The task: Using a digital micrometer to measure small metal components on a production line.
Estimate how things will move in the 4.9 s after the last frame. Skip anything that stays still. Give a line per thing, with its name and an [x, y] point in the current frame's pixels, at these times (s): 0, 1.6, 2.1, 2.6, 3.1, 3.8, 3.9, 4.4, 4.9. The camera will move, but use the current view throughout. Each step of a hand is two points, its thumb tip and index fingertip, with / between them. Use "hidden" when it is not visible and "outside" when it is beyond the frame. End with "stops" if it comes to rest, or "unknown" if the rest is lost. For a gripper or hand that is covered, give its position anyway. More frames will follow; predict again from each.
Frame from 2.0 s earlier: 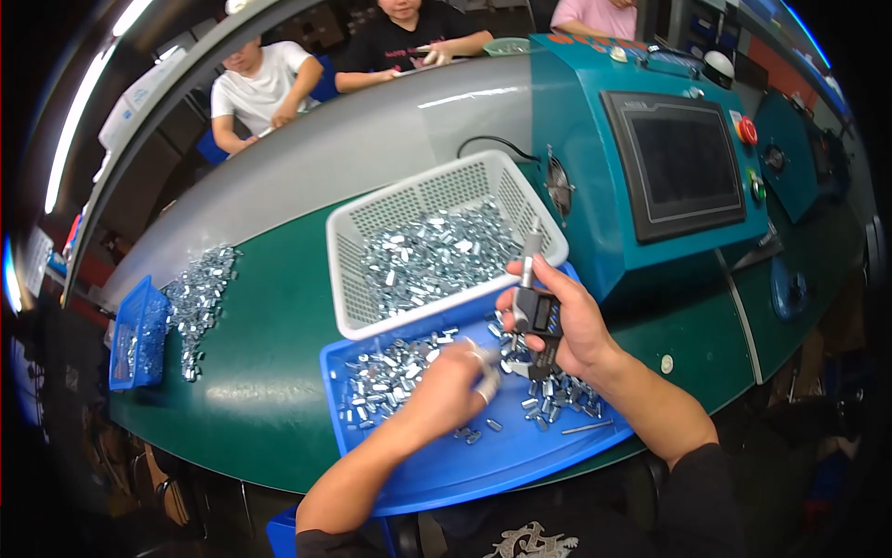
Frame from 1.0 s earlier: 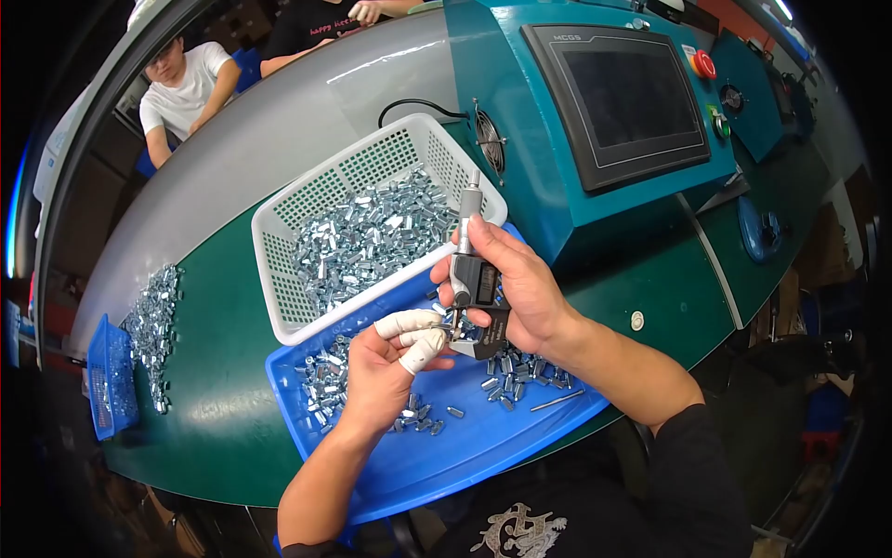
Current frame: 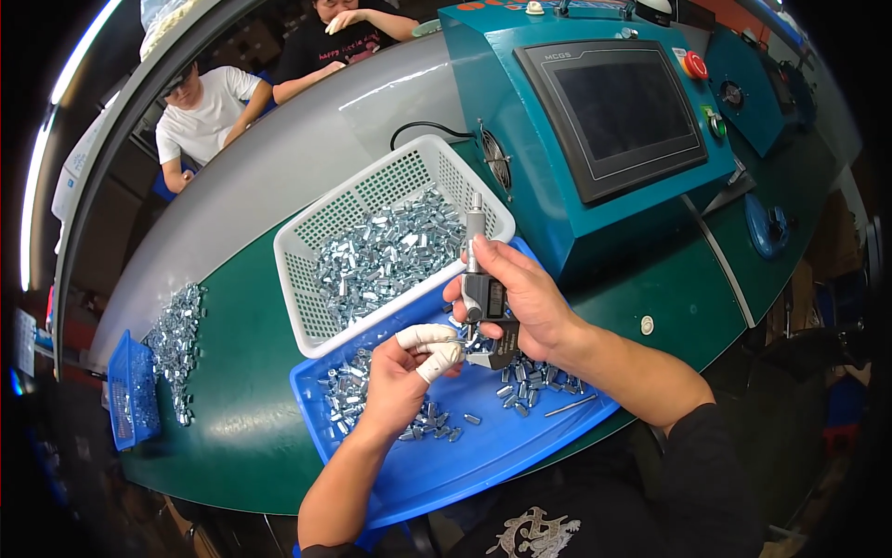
small silver metal part: hidden hidden [444, 340] [461, 341] [458, 342] [463, 342] [464, 342] hidden hidden
left hand: [453, 350]/[453, 337] [462, 412]/[464, 397] [452, 351]/[448, 329] [453, 353]/[452, 328] [455, 352]/[456, 329] unknown
right hand: [483, 237]/[465, 260] [493, 237]/[464, 260] [491, 228]/[463, 251] [494, 232]/[462, 257] [502, 229]/[458, 246] [497, 230]/[471, 251] [498, 228]/[470, 250] [501, 230]/[464, 251] [505, 226]/[468, 247]

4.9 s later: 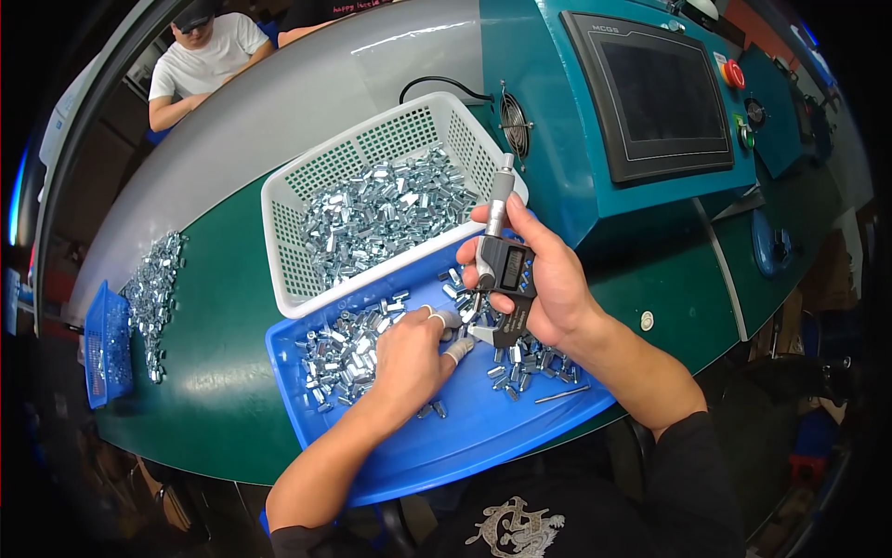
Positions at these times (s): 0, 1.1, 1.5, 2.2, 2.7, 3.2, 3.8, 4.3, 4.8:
digital micrometer: [502, 265] [496, 271] [491, 273] [496, 273] [489, 278] [491, 274] [522, 250] [480, 231] [517, 221]
bunch of silver metal parts: [525, 359] [525, 359] [525, 359] [525, 359] [525, 359] [525, 359] [525, 359] [522, 344] [500, 323]
left hand: [464, 344]/[450, 328] [455, 327]/[460, 307] [456, 332]/[463, 312] [455, 329]/[460, 315] [454, 326]/[458, 319] [386, 273]/[374, 248] [509, 382]/[509, 365] [544, 390]/[572, 368] [497, 370]/[523, 352]
right hand: [521, 196]/[477, 214] [516, 203]/[466, 214] [511, 206]/[471, 224] [509, 204]/[474, 224] [502, 213]/[469, 234] [507, 210]/[468, 227] [531, 187]/[496, 208] [488, 153]/[454, 177] [540, 134]/[488, 157]

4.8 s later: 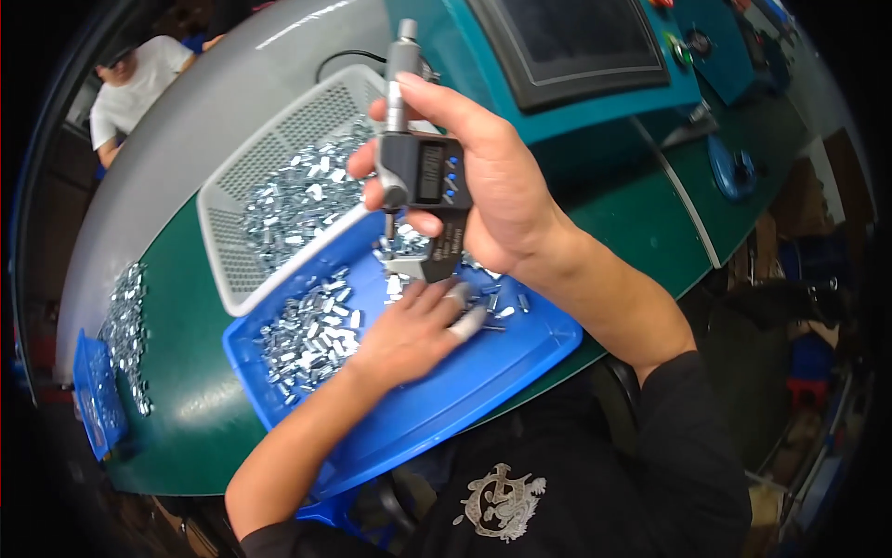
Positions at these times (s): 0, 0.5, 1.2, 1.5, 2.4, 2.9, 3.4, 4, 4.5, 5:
digital micrometer: [415, 170] [441, 183] [407, 215] [424, 199] [438, 203] [395, 200] [396, 228] [398, 229] [400, 231] [393, 236]
small silver metal part: hidden hidden hidden hidden hidden [370, 262] [348, 278] [374, 291] [385, 294] [387, 300]
bunch of silver metal parts: [425, 279] [402, 286] [360, 301] [355, 287] [334, 285] hidden hidden hidden hidden hidden
left hand: [451, 331]/[475, 308] [434, 348]/[432, 330] [495, 318]/[509, 291] [423, 337]/[436, 318] [436, 292]/[443, 280] [365, 272]/[363, 258] [354, 289]/[348, 255] [373, 306]/[372, 278] [371, 304]/[374, 284] [375, 309]/[377, 286]
right hand: [418, 78]/[376, 115] [442, 99]/[413, 135] [405, 126]/[373, 160] [427, 109]/[381, 144] [441, 119]/[398, 148] [387, 124]/[358, 150] [387, 157]/[364, 187] [396, 153]/[363, 188] [406, 151]/[359, 185] [390, 161]/[365, 196]

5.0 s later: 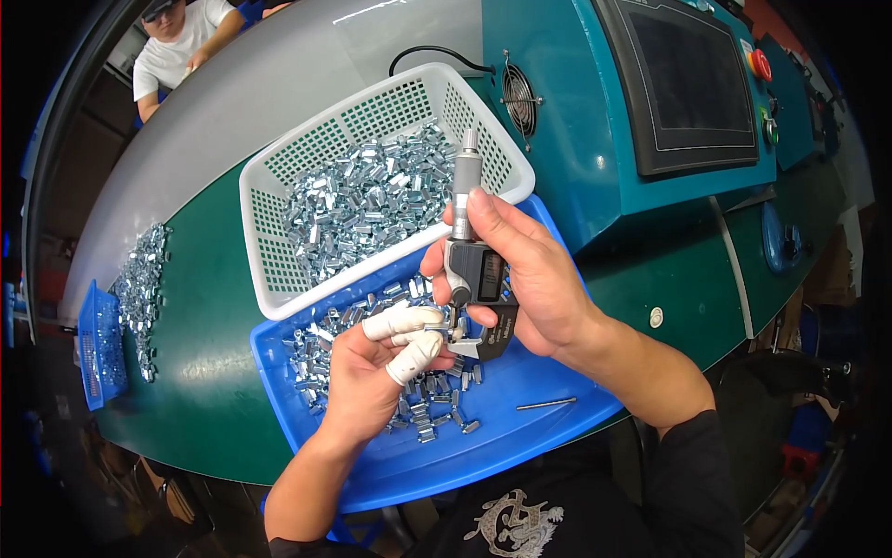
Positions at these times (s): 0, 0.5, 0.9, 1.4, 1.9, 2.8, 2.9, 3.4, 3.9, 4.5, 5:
left hand: [434, 341]/[437, 315] [426, 335]/[432, 310] [424, 329]/[423, 309] [447, 340]/[427, 297] [426, 333]/[414, 316] [438, 344]/[441, 311] [439, 345]/[442, 311] [433, 339]/[437, 316] [360, 282]/[350, 257] [407, 335]/[402, 313] [436, 333]/[443, 302]
right hand: [485, 186]/[445, 217] [495, 176]/[434, 204] [477, 203]/[442, 229] [489, 189]/[441, 213] [484, 200]/[442, 225] [495, 190]/[437, 215] [492, 192]/[439, 217] [487, 193]/[444, 219] [494, 192]/[446, 217] [494, 187]/[446, 216] [499, 196]/[451, 224]

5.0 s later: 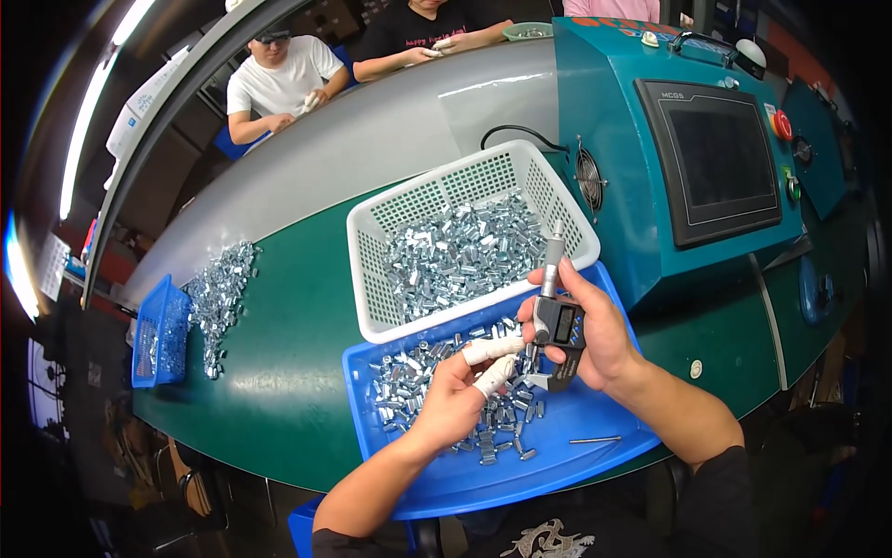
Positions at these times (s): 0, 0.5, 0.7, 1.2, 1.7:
left hand: [513, 365]/[520, 341] [511, 371]/[518, 355] [514, 373]/[520, 355] [512, 374]/[519, 356] [505, 363]/[510, 361]
right hand: [572, 258]/[533, 278] [573, 255]/[524, 267] [569, 257]/[525, 271] [568, 258]/[532, 278] [556, 267]/[519, 282]

